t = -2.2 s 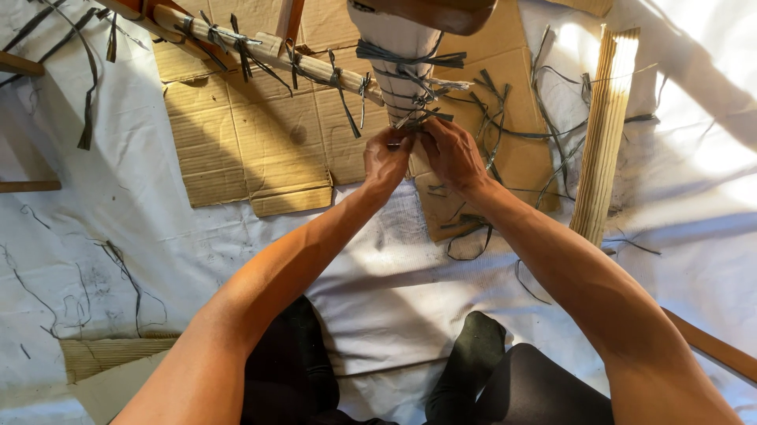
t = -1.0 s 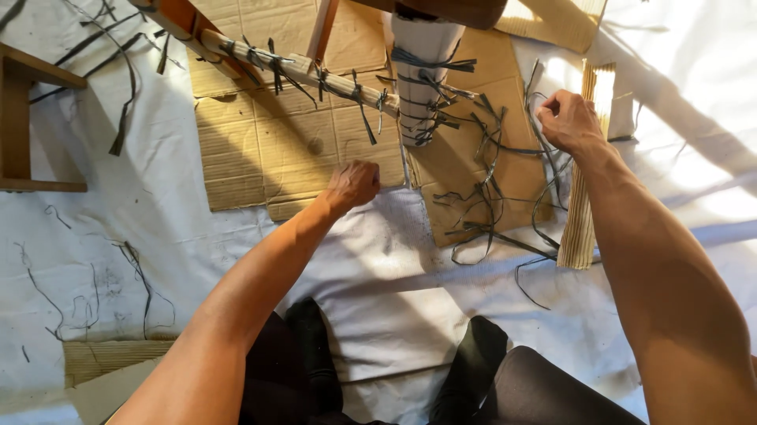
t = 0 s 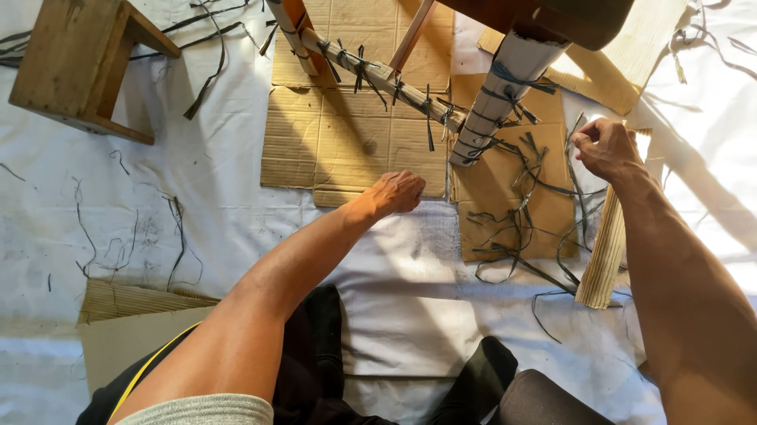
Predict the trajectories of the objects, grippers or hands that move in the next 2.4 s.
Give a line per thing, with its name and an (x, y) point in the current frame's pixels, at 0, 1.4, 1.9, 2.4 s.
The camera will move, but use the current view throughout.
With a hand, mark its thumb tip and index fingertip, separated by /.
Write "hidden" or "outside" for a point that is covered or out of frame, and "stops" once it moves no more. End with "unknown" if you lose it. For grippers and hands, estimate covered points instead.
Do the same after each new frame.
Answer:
large cardboard sheet: (132, 348) (132, 348) (132, 348) (205, 420)
left hand: (414, 194)/(414, 195) (355, 202)/(352, 202) (257, 358)/(249, 355) (234, 359)/(179, 339)
right hand: (575, 136)/(577, 139) (567, 155)/(575, 160) unknown

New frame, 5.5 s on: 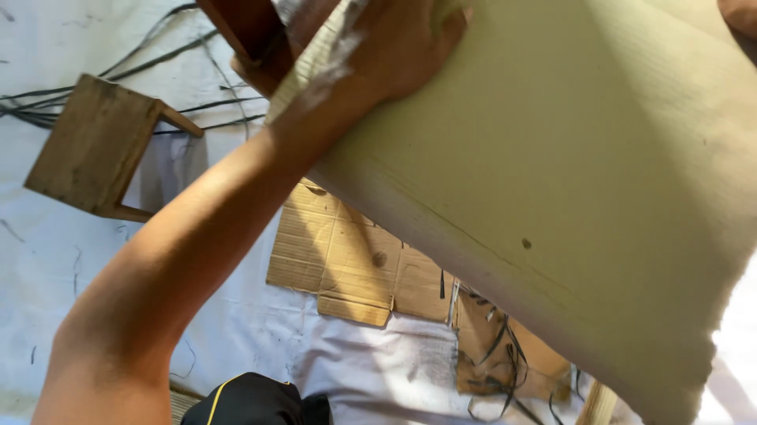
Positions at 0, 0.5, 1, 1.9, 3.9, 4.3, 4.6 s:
large cardboard sheet: (544, 165) (535, 155) (538, 136) (521, 141) (312, 220) stops
small wooden stool: (104, 148) (104, 148) (104, 148) (104, 148) (104, 148) (104, 148) (123, 178)
left hand: (458, 36)/(445, 3) (453, 54)/(441, 3) (449, 45)/(442, 14) (456, 121)/(461, 71) (228, 315)/(191, 325) (251, 278)/(194, 322) (252, 275)/(197, 321)

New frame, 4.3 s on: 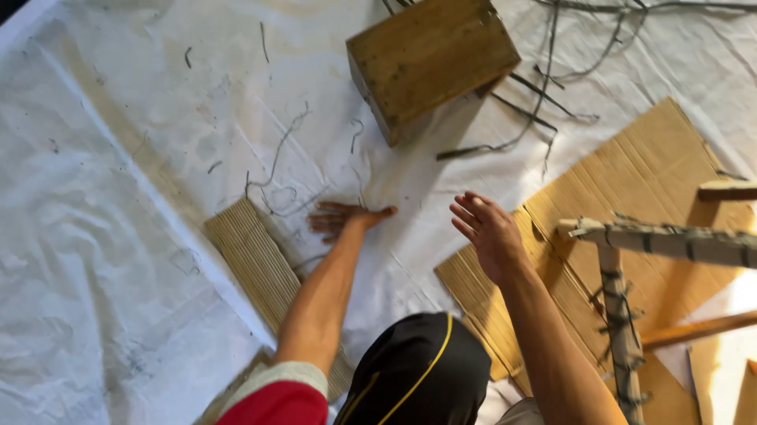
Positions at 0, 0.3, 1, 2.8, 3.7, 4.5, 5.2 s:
small wooden stool: (432, 61) (431, 53) (516, 309) hidden hidden hidden hidden
bundle of dark straps: (526, 83) (526, 83) (526, 83) (526, 83) (526, 83) (369, 215) (645, 354)
right hand: (480, 201)/(466, 193) (459, 94)/(443, 93) (562, 332)/(550, 341) outside (427, 6)/outside (331, 227)/(334, 217) outside

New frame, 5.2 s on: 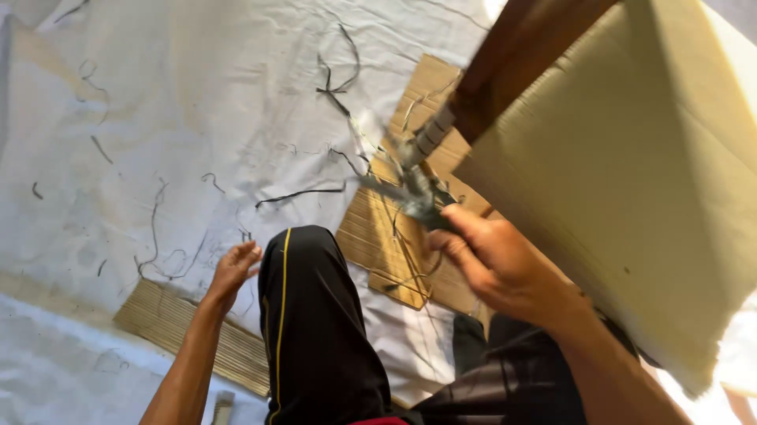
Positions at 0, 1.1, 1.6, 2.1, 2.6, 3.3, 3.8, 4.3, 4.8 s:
large cardboard sheet: (627, 177) (627, 177) (615, 197) (627, 220) (603, 237) (664, 232) stops
bundle of dark straps: (420, 203) (466, 297) stops
long dark strap: hidden hidden hidden hidden hidden hidden (460, 303) (462, 290) (502, 295)
left hand: (257, 251)/(257, 245) (480, 134)/(445, 111) (515, 101)/(475, 58) (497, 148)/(488, 114) (479, 136)/(469, 120) (469, 127)/(457, 119) (471, 120)/(457, 116) (463, 192)/(465, 183) (477, 302)/(479, 288)
right hand: (440, 237)/(435, 233) (615, 369)/(612, 369) outside outside (705, 310)/(712, 308) (479, 304)/(490, 294) (464, 313)/(468, 302) (464, 286)/(461, 289) (515, 306)/(520, 315)

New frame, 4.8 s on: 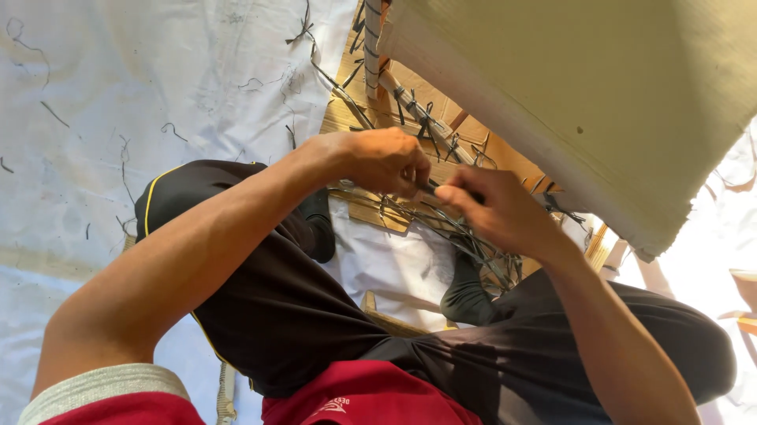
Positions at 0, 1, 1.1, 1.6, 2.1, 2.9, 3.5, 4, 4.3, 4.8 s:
long dark strap: (435, 188) (608, 149) (579, 168) (517, 193) (581, 172) (602, 154) (642, 192) (593, 201) (590, 172) (561, 179)
left hand: (411, 201)/(416, 189) (441, 129)/(438, 86) (463, 148)/(464, 96) (506, 209)/(523, 166) (461, 123)/(465, 118) (476, 127)/(483, 111) (495, 165)/(505, 124) (517, 200)/(531, 153) (526, 275)/(530, 268) (563, 347)/(546, 341)
right hand: (445, 194)/(456, 203) (741, 218)/(686, 223) (709, 218)/(656, 227) (539, 209)/(519, 214) (707, 256)/(708, 255) (710, 195)/(715, 194) (753, 215)/(703, 216) (660, 222)/(651, 220) (677, 181)/(668, 185) (702, 186)/(690, 187)

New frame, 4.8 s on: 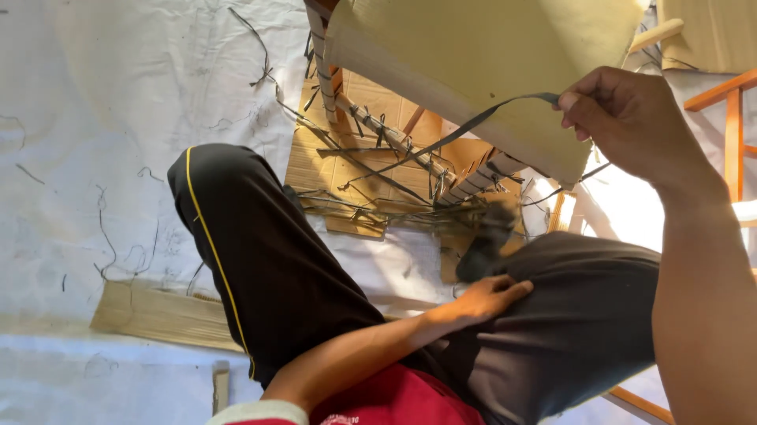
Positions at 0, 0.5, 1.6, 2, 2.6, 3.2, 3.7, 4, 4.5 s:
long dark strap: (473, 122) (482, 122) (553, 114) (542, 125) (577, 88) (522, 73) (534, 78) (530, 82) (532, 91)
left hand: (529, 284)/(517, 289) (458, 217)/(451, 209) (451, 189)/(450, 172) (521, 243)/(521, 246) (380, 155)/(381, 160) (388, 119)/(388, 123) (390, 132)/(389, 135) (396, 129)/(394, 130) (399, 128)/(398, 127)
right hand: (567, 99)/(563, 104) (569, 87)/(562, 89) outside (598, 37)/(604, 18) outside outside outside outside outside

